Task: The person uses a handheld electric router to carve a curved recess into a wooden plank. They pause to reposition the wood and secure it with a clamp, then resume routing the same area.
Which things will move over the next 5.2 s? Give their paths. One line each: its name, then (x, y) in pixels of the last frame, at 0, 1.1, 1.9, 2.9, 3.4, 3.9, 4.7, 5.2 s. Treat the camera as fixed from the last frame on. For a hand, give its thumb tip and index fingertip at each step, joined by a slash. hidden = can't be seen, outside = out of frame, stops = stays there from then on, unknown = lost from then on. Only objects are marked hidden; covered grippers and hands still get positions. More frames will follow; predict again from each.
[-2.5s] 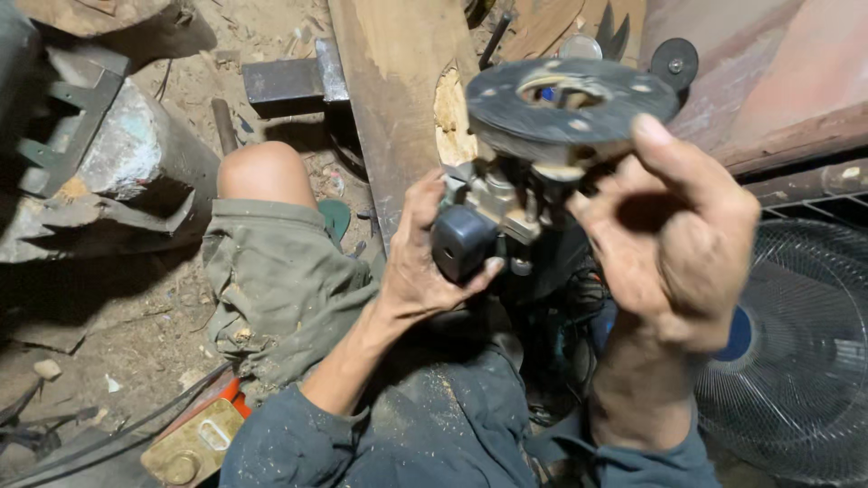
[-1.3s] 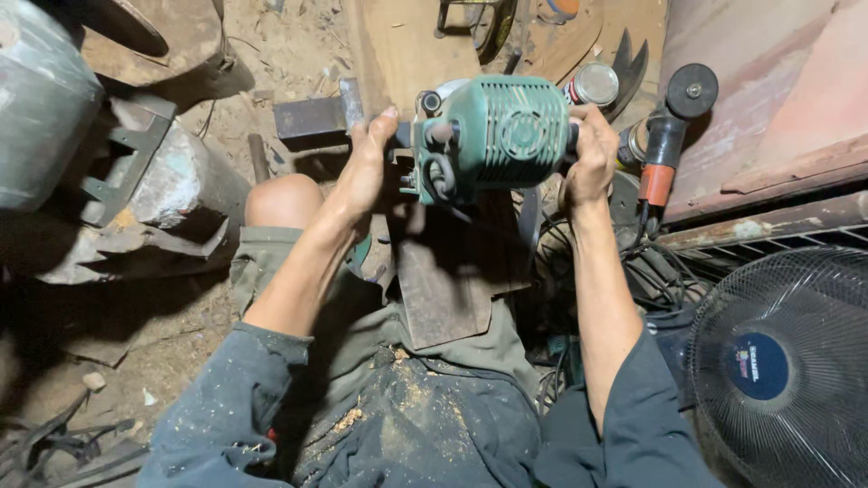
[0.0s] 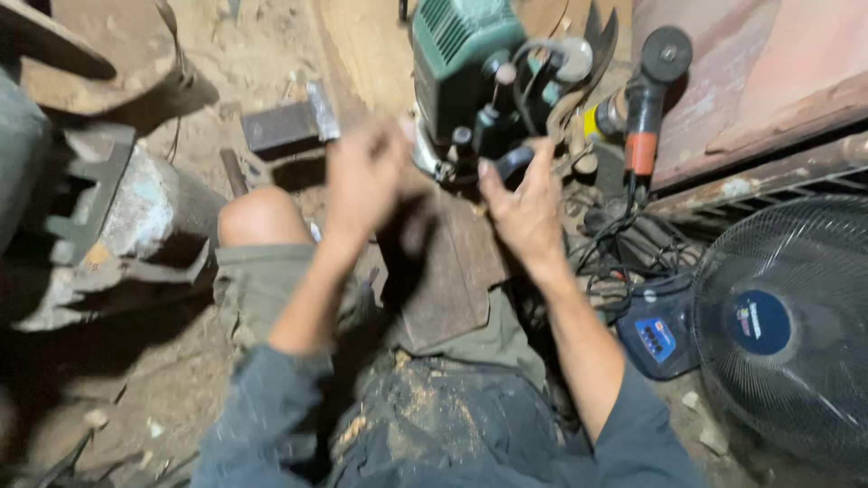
green electric router: (472, 79) (476, 144) (480, 170) (502, 196) (503, 200) (486, 169) (454, 125) (443, 131)
metal C-clamp: (427, 26) (427, 26) (427, 26) (427, 26) (427, 26) (427, 26) outside outside
left hand: (412, 133)/(406, 133) (374, 136)/(368, 139) (385, 171)/(383, 174) (399, 191)/(400, 196) (399, 195)/(398, 198) (390, 170)/(388, 176) (371, 155)/(362, 156) (381, 154)/(372, 158)
right hand: (485, 161)/(523, 142) (555, 139)/(547, 131) (562, 154)/(552, 137) (563, 168)/(559, 162) (568, 163)/(565, 160) (591, 168)/(575, 131) outside outside

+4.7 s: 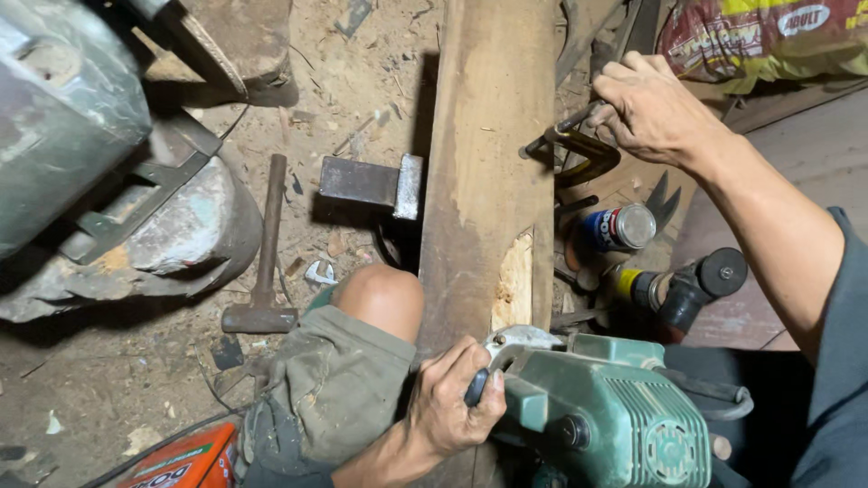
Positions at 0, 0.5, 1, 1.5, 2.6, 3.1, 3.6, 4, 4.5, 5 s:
green electric router: (597, 413) (582, 409) (598, 387) (596, 397) (584, 431) (579, 446) (580, 448) (580, 444) (584, 445) (587, 456)
metal C-clamp: (580, 146) (559, 147) hidden hidden hidden outside stops
left hand: (495, 373)/(484, 367) (504, 376)/(490, 368) (504, 349)/(493, 346) (513, 364)/(501, 361) (509, 415)/(501, 400) (508, 412)/(500, 405) (509, 423)/(501, 413) stops
right hand: (604, 116)/(610, 107) (589, 99)/(611, 118) (747, 311)/(741, 281) (678, 407)/(667, 391) (654, 435)/(652, 426) (653, 470)/(645, 430) (658, 444)/(652, 436) (651, 442)/(650, 444) (653, 451)/(650, 451) (658, 467)/(650, 458)

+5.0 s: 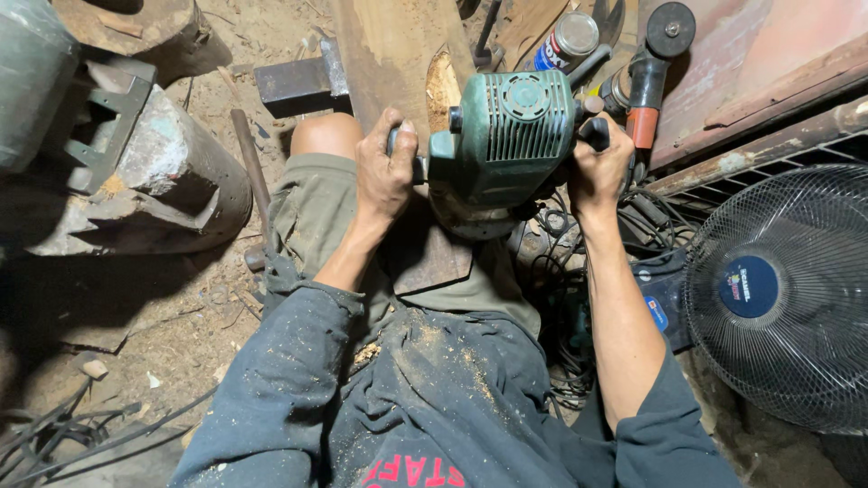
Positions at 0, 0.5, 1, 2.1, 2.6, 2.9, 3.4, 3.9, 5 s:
green electric router: (502, 144) (507, 130) (499, 113) (499, 129) (496, 123) (489, 114) (494, 110) (487, 132) (500, 135)
left hand: (407, 125)/(410, 131) (409, 115)/(408, 123) (403, 100)/(403, 108) (400, 115)/(400, 120) (395, 105)/(395, 114) (390, 105)/(391, 108) (393, 107)/(394, 115) (394, 110)/(395, 117) (398, 127)/(397, 134)
right hand: (574, 127)/(576, 138) (582, 127)/(580, 128) (579, 114)/(585, 125) (579, 124)/(579, 143) (584, 124)/(581, 133) (558, 102)/(560, 107) (571, 94)/(580, 113) (563, 124)/(560, 121) (573, 110)/(568, 127)

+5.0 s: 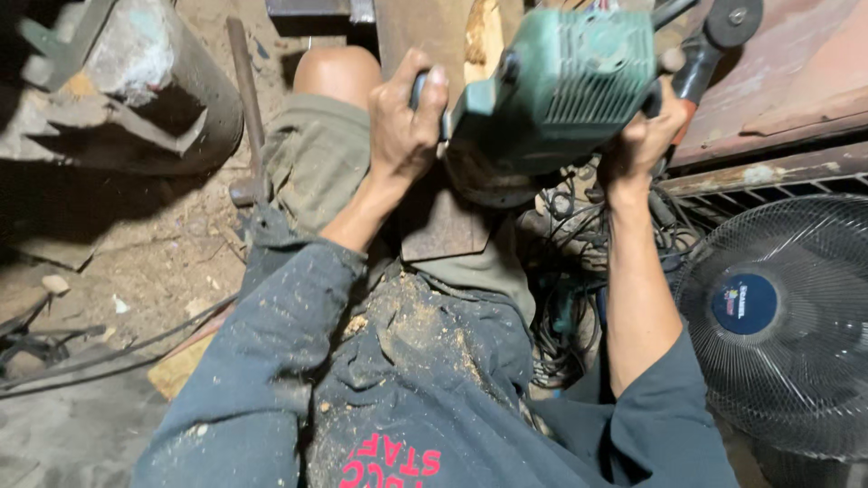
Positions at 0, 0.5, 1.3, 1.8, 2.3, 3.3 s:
green electric router: (549, 102) (543, 89) (549, 87) (545, 83) (538, 69) (540, 83)
left hand: (436, 72)/(431, 80) (435, 44)/(431, 55) (439, 58)/(435, 67) (432, 56)/(431, 63) (432, 26)/(431, 34) (428, 35)/(430, 37)
right hand: (636, 86)/(624, 106) (637, 90)/(638, 104) (640, 77)/(622, 78) (633, 72)/(619, 71) (639, 64)/(640, 76) (635, 60)/(629, 81)

